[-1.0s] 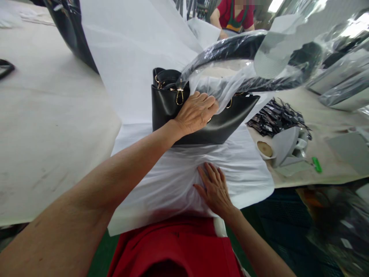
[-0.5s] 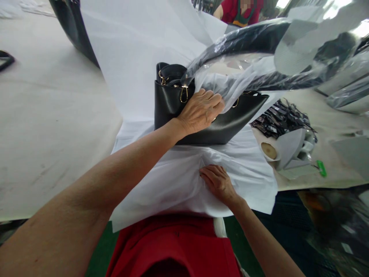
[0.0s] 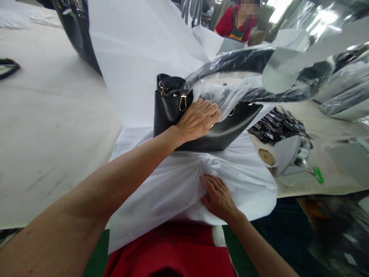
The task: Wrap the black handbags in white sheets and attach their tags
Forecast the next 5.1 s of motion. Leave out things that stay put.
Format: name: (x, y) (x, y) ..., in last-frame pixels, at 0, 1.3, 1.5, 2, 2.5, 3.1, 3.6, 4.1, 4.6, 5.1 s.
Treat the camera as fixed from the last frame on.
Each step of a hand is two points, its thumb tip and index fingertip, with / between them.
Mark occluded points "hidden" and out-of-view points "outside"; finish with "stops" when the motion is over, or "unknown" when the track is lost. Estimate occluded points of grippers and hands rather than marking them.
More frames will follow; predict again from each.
black handbag: (202, 118) (214, 112) (212, 115) (212, 111) (209, 116) (205, 123) (190, 114) (194, 114) (192, 115) (199, 118)
white wrapping sheet: (193, 164) (193, 127) (193, 124) (197, 119) (196, 120) (192, 129) (187, 127) (189, 127) (186, 126) (191, 122)
left hand: (215, 116)/(217, 114) (231, 113)/(233, 116) (216, 138)/(223, 125) (213, 114)/(215, 103) (201, 124)/(211, 116) (205, 130)/(216, 127) (201, 134)/(213, 128) (205, 133)/(215, 127) (201, 135)/(214, 129) (205, 139)/(217, 127)
right hand: (206, 191)/(197, 178) (223, 89)/(220, 95) (221, 89)/(221, 97) (228, 112)/(216, 107) (213, 129)/(204, 123) (232, 150)/(231, 136) (315, 164)/(312, 167) unknown

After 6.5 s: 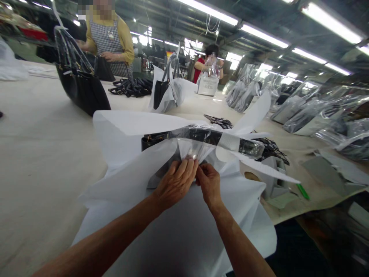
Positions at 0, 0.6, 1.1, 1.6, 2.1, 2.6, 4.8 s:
left hand: (189, 176)/(195, 163) (192, 171)/(191, 157) (189, 171)/(190, 158) (188, 176)/(189, 163) (192, 168)/(199, 158) (199, 204)/(202, 195) (199, 207)/(197, 208)
right hand: (195, 165)/(195, 170) (197, 168)/(203, 178) (193, 182)/(190, 167) (204, 181)/(201, 173) (201, 192)/(198, 184) (229, 174)/(227, 170) (199, 193)/(199, 188)

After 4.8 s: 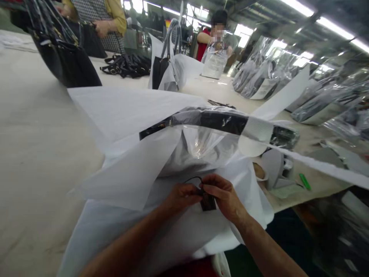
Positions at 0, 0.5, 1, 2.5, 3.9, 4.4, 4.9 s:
black hang tag with string: (208, 200) (206, 200) (199, 199) (180, 217) (195, 161) (194, 162) (196, 181)
left hand: (203, 199)/(201, 200) (203, 197)/(198, 200) (195, 187)/(199, 190) (168, 174)/(167, 179) (182, 115)/(177, 119) (168, 109)/(176, 112) (160, 93)/(150, 93)
right hand: (204, 187)/(204, 181) (206, 185)/(206, 179) (199, 189)/(201, 186) (169, 201)/(168, 203) (189, 122)/(182, 118) unknown

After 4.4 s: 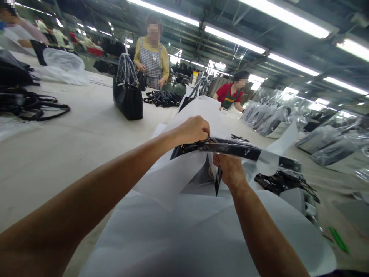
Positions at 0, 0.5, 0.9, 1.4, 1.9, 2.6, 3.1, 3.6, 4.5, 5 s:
black hang tag with string: (218, 181) (223, 193) (216, 188) (221, 184) (207, 166) (211, 141) (207, 141) (204, 147) (209, 140) (208, 138)
left hand: (203, 139)/(208, 141) (204, 130)/(199, 130) (192, 140)/(188, 146) (194, 158)/(191, 162) (194, 164)/(190, 165) (198, 148)/(187, 151) (198, 143)/(189, 146) (197, 154)/(194, 154) (205, 164)/(200, 154) (200, 153)/(199, 150)

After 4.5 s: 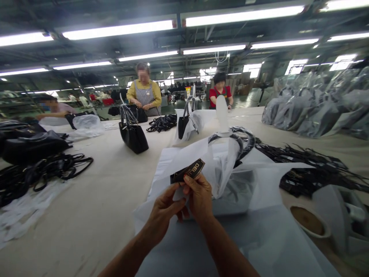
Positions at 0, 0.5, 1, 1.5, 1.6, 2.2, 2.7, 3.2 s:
black hang tag with string: (189, 172) (188, 170) (190, 169) (189, 168) (189, 166) (189, 165) (170, 174) (154, 198)
left hand: (186, 199)/(186, 186) (178, 191)/(183, 183) (175, 183)/(179, 179) (175, 176)/(178, 175) (176, 175)/(178, 175) (176, 166)/(176, 167) (162, 174)/(162, 176) (146, 203)/(141, 203)
right hand: (186, 177)/(188, 184) (184, 176)/(182, 180) (182, 181)/(179, 174) (180, 182)/(181, 176) (180, 182)/(181, 176) (179, 182)/(181, 176) (187, 178)/(190, 180) (188, 175)/(188, 178)

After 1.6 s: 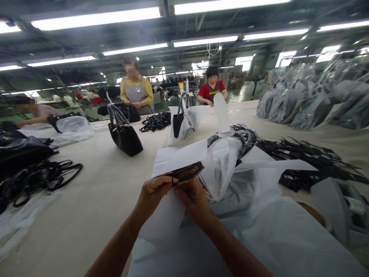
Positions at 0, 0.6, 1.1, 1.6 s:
black hang tag with string: (187, 172) (188, 171) (166, 183) (151, 209)
left hand: (173, 183)/(175, 183) (173, 174)/(173, 176) (157, 184)/(158, 186) (141, 216)/(136, 217)
right hand: (178, 190)/(180, 184) (177, 191)/(179, 183) (186, 186)/(190, 188) (187, 184)/(187, 186)

